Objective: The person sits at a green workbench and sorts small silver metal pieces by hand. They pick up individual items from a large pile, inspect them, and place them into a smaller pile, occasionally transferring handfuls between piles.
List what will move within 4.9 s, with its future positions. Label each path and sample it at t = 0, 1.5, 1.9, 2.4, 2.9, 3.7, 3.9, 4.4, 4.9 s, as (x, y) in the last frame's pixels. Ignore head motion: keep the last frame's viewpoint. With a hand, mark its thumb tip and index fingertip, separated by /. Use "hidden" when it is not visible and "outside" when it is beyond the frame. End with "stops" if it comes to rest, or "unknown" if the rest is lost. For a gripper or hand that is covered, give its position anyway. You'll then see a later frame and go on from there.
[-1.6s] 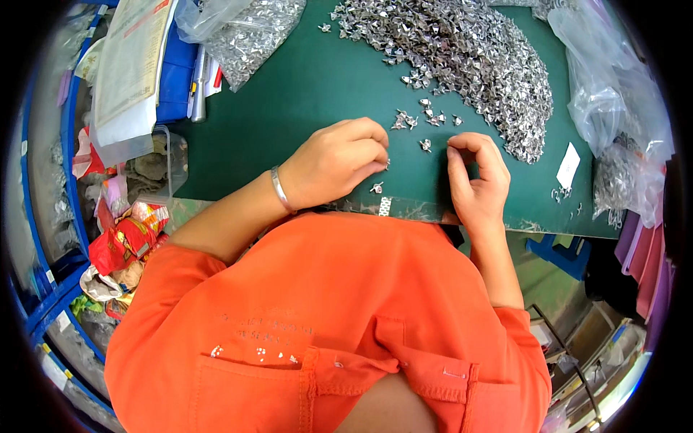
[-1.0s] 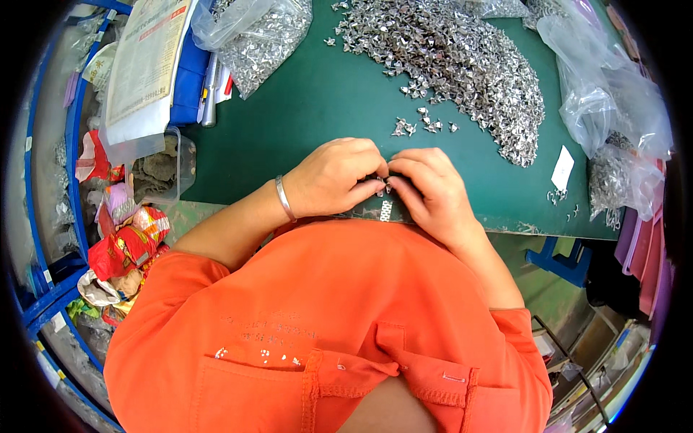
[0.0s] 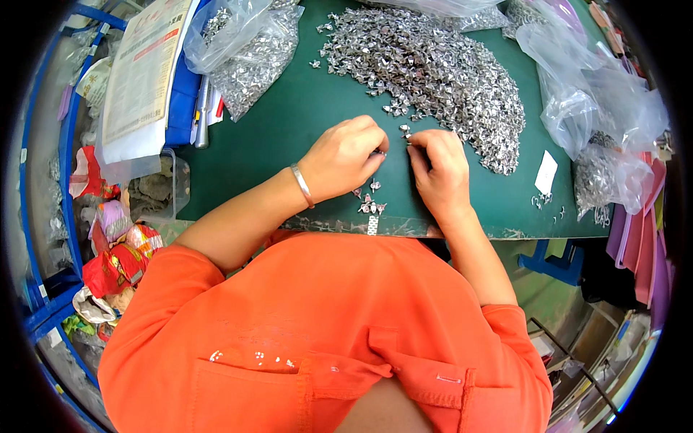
small silver metal piece: hidden (389, 157) (376, 187) (374, 191) hidden hidden hidden hidden hidden
small silver metal piece: hidden (404, 185) (390, 197) (391, 201) (391, 201) hidden hidden hidden hidden
small silver metal piece: hidden hidden hidden hidden hidden (390, 169) (402, 178) stops
left hand: (382, 154)/(381, 146) (374, 140)/(379, 130) (372, 188)/(381, 172) (383, 121)/(391, 109) (381, 126)/(382, 124) (376, 169)/(376, 161) (374, 166)/(377, 161) (390, 130)/(396, 119) (397, 142)/(400, 124)
right hand: (414, 149)/(414, 140) (428, 158)/(431, 151) (405, 197)/(395, 189) (444, 142)/(441, 133) (414, 136)/(413, 128) (396, 165)/(391, 155) (419, 154)/(405, 133) (437, 137)/(436, 122) (414, 134)/(413, 127)

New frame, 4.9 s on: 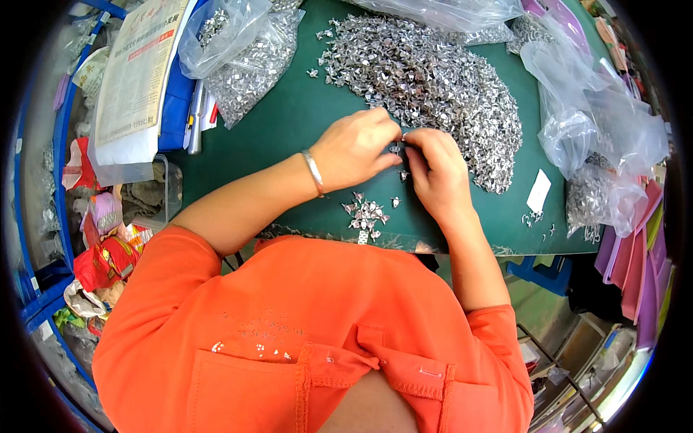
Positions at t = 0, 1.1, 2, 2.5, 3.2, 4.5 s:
left hand: (391, 155)/(395, 138) (366, 149)/(374, 140) (367, 158)/(377, 146) (352, 157)/(359, 153) (366, 152)/(369, 154) (376, 139)/(383, 132)
right hand: (409, 148)/(408, 142) (419, 173)/(419, 162) (394, 184)/(395, 173) (420, 159)/(406, 140) (399, 178)/(397, 171) (393, 157)/(389, 144)

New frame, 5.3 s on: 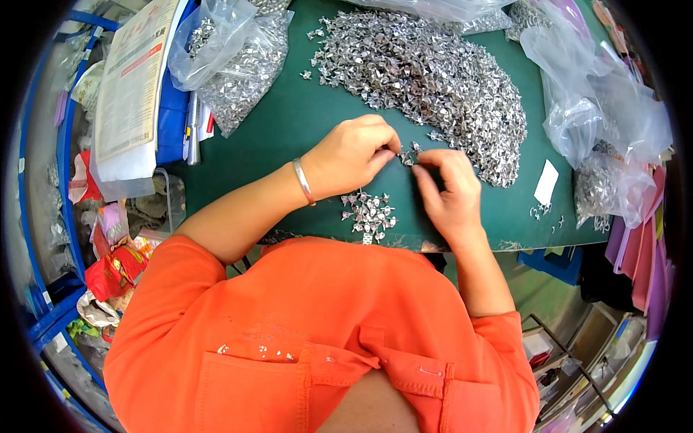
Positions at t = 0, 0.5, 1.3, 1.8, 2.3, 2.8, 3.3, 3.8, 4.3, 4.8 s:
left hand: (389, 153)/(393, 147) (399, 158)/(405, 146) (392, 156)/(399, 144) (398, 164)/(404, 154) (397, 156)/(407, 146) (379, 151)/(389, 146) (397, 169)/(406, 160) (381, 143)/(386, 140) (389, 137)/(394, 135) (394, 159)/(401, 144)
right hand: (419, 168)/(423, 159) (413, 166)/(416, 160) (422, 172)/(423, 164) (431, 154)/(427, 139) (427, 163)/(428, 155) (432, 166)/(424, 143) (457, 168)/(456, 153) (438, 165)/(437, 156) (432, 168)/(435, 161) (420, 170)/(416, 160)

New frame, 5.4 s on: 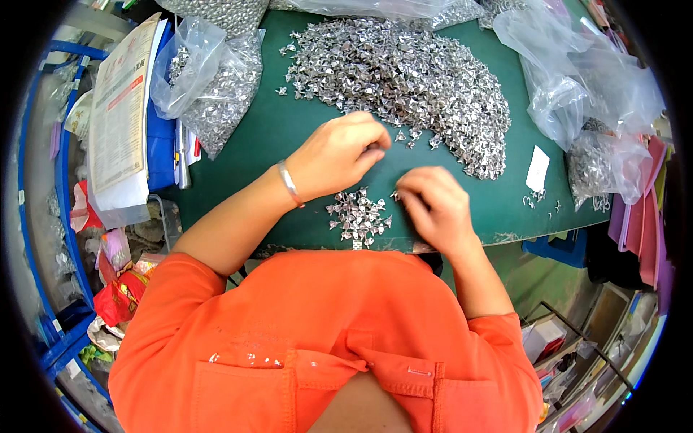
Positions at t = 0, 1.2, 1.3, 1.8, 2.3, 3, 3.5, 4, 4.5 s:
left hand: (378, 155)/(383, 146) (355, 200)/(359, 188) (352, 193)/(355, 181) (349, 176)/(353, 170) (367, 172)/(375, 157) (349, 167)/(351, 163) (347, 164)/(350, 160) (347, 165)/(349, 161) (355, 167)/(357, 159)
right hand: (404, 194)/(403, 185) (400, 190)/(391, 174) (421, 170)/(413, 147) (438, 164)/(428, 142) (417, 183)/(413, 177) (410, 169)/(405, 165) (392, 189)/(384, 177) (429, 164)/(415, 143) (408, 171)/(404, 167)

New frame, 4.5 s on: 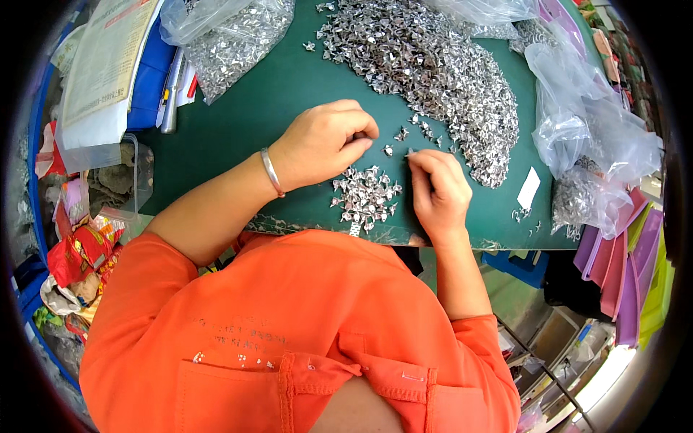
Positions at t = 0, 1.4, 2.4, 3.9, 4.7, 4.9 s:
left hand: (366, 145)/(370, 137) (388, 139)/(399, 131) (378, 152)/(379, 145) (382, 162)/(387, 157) (383, 149)/(388, 144) (384, 149)/(389, 144)
right hand: (417, 161)/(416, 157) (421, 151)/(424, 140) (406, 177)/(409, 166) (408, 182)/(416, 178) (407, 169)/(412, 157) (398, 189)/(400, 180)

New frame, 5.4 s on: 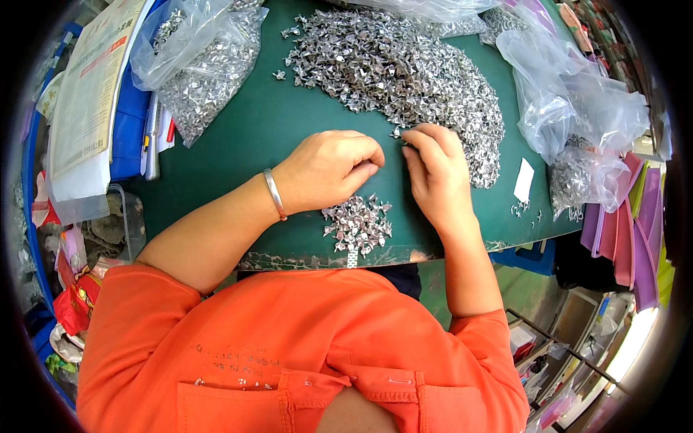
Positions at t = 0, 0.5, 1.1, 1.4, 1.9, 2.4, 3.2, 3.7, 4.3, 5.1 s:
left hand: (371, 169)/(375, 163) (347, 128)/(358, 114) (331, 114)/(350, 88) (330, 121)/(348, 102) (353, 167)/(350, 160) (327, 165)/(328, 159) (330, 160)/(329, 150) (341, 184)/(341, 177) (338, 144)/(345, 129) (327, 184)/(331, 174)
right hand: (406, 157)/(404, 147) (383, 191)/(370, 176) (413, 149)/(390, 123) (409, 159)/(394, 143) (370, 159)/(368, 154) (381, 166)/(380, 160) (364, 157)/(360, 149) (398, 156)/(398, 147) (412, 146)/(403, 127) (377, 189)/(374, 181)

